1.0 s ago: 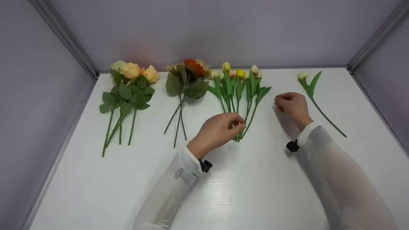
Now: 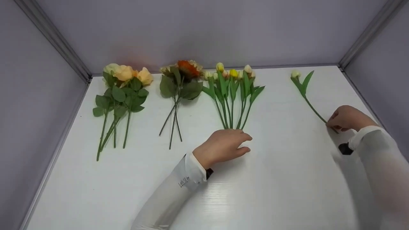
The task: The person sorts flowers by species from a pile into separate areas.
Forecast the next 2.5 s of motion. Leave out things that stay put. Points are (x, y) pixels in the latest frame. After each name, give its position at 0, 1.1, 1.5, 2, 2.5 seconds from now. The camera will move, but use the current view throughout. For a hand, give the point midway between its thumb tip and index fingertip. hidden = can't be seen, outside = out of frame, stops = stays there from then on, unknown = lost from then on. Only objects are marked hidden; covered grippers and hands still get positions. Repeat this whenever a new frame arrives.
white tulip with green leaves: (304, 95) (243, 66) (210, 76) (212, 78) hidden
left hand: (249, 144) (231, 105) (222, 100) (222, 101) unknown
right hand: (327, 126) (253, 113) (230, 122) (233, 121) unknown

